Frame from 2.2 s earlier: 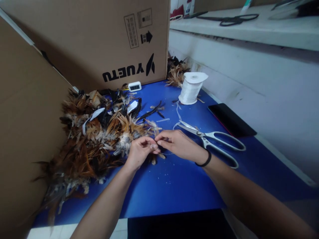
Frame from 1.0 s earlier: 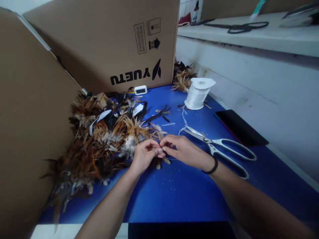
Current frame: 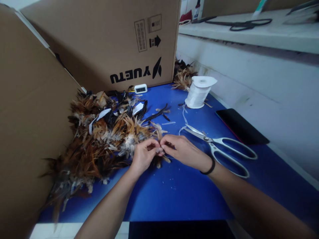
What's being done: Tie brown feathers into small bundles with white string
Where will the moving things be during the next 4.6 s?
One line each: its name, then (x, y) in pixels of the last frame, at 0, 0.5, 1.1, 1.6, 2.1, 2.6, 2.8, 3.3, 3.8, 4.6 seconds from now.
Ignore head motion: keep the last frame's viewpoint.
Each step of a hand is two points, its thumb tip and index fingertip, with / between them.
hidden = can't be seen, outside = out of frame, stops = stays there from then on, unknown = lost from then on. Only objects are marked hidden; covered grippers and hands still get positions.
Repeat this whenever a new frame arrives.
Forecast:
small brown feather bundle with white string: (160, 142) (161, 142) (159, 142) (157, 141) (156, 140) (160, 141) (160, 141) (159, 141) (160, 140) (163, 135)
left hand: (164, 148)/(160, 148) (164, 147)/(160, 147) (161, 147)/(156, 147) (160, 146)/(154, 146) (159, 145)/(150, 139) (158, 144)/(148, 138) (158, 144)/(148, 138) (157, 144)/(145, 139) (157, 144)/(145, 139) (158, 145)/(147, 142)
right hand: (164, 145)/(162, 149) (164, 145)/(165, 148) (162, 145)/(163, 151) (159, 148)/(162, 152) (161, 143)/(156, 144) (161, 143)/(159, 145) (160, 143)/(159, 145) (161, 142)/(158, 145) (162, 142)/(162, 144) (167, 139)/(168, 140)

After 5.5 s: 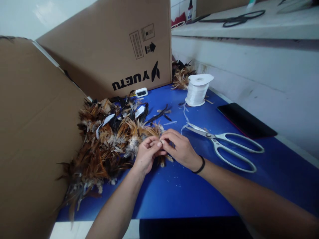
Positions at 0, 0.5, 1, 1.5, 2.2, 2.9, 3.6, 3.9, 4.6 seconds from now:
left hand: (162, 143)/(159, 141) (161, 142)/(157, 140) (162, 143)/(162, 145) (162, 143)/(163, 147) (162, 144)/(163, 145) stops

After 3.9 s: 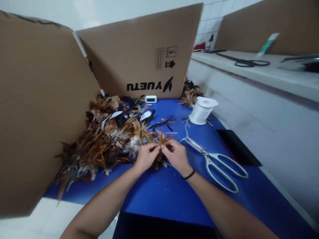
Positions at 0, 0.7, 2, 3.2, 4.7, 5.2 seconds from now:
left hand: (161, 147)/(164, 149) (161, 147)/(164, 149) (164, 153)/(162, 146) (162, 147)/(160, 144) (161, 145)/(161, 150) (162, 146)/(161, 149)

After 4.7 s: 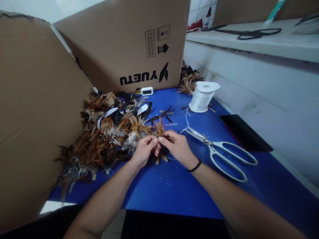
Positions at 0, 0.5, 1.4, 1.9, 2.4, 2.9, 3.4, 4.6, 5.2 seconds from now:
small brown feather bundle with white string: (159, 130) (161, 131) (149, 135) (81, 173) (87, 182) (100, 186) hidden hidden hidden
small bunch of loose brown feathers: (160, 158) (160, 158) (160, 158) (160, 158) (160, 158) (160, 158) (160, 158) (159, 151) (164, 136)
left hand: (159, 139)/(159, 144) (160, 140)/(159, 143) (144, 133)/(144, 134) (75, 173)/(76, 170) (89, 184)/(91, 180) (83, 188)/(86, 181) (121, 170)/(126, 163) (149, 142)/(151, 139) (155, 133)/(153, 134)
right hand: (160, 138)/(160, 139) (161, 138)/(164, 142) (165, 133)/(164, 135) (160, 140)/(160, 140) (159, 143)/(159, 142) (160, 144)/(159, 143) (164, 158)/(164, 155) (169, 147)/(165, 146) (171, 137)/(169, 137)

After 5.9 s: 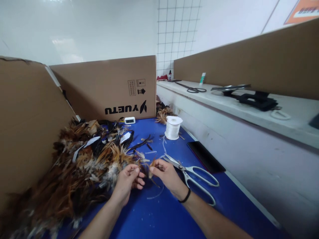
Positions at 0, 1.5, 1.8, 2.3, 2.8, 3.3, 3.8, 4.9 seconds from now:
small bunch of loose brown feathers: (151, 168) (146, 171) (146, 174) (149, 171) (149, 171) (152, 166) stops
left hand: (141, 168)/(138, 169) (146, 174)/(144, 179) (146, 174)/(145, 178) (144, 172)/(140, 173) (146, 174)/(141, 175) (149, 179)/(147, 176) (148, 176)/(148, 180) (147, 175)/(148, 183)
right hand: (150, 168)/(152, 170) (148, 173)/(148, 173) (146, 175)/(146, 170) (146, 174)/(153, 164) (146, 175)/(146, 179) (150, 169)/(152, 176) (149, 171)/(149, 175) (148, 172)/(148, 177)

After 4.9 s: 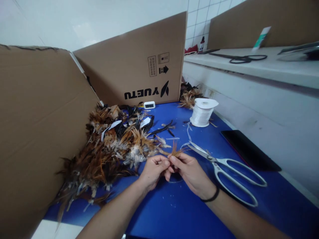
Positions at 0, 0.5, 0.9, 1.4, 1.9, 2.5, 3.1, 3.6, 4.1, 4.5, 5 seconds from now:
small bunch of loose brown feathers: (173, 151) (174, 153) (170, 154) (164, 149) (149, 143) (153, 144) (163, 149) (162, 147) (165, 149) stops
left hand: (170, 161)/(170, 167) (170, 160)/(170, 166) (170, 160)/(168, 163) (162, 154)/(160, 156) (151, 146)/(149, 148) (153, 147)/(153, 149) (163, 156)/(161, 158) (161, 153)/(160, 156) (165, 156)/(164, 158) stops
right hand: (171, 157)/(170, 162) (170, 158)/(170, 161) (170, 159)/(171, 159) (182, 156)/(180, 155) (178, 157)/(174, 156) (167, 154)/(167, 156) (170, 153)/(170, 155) (170, 149)/(168, 147) (165, 152)/(168, 154) stops

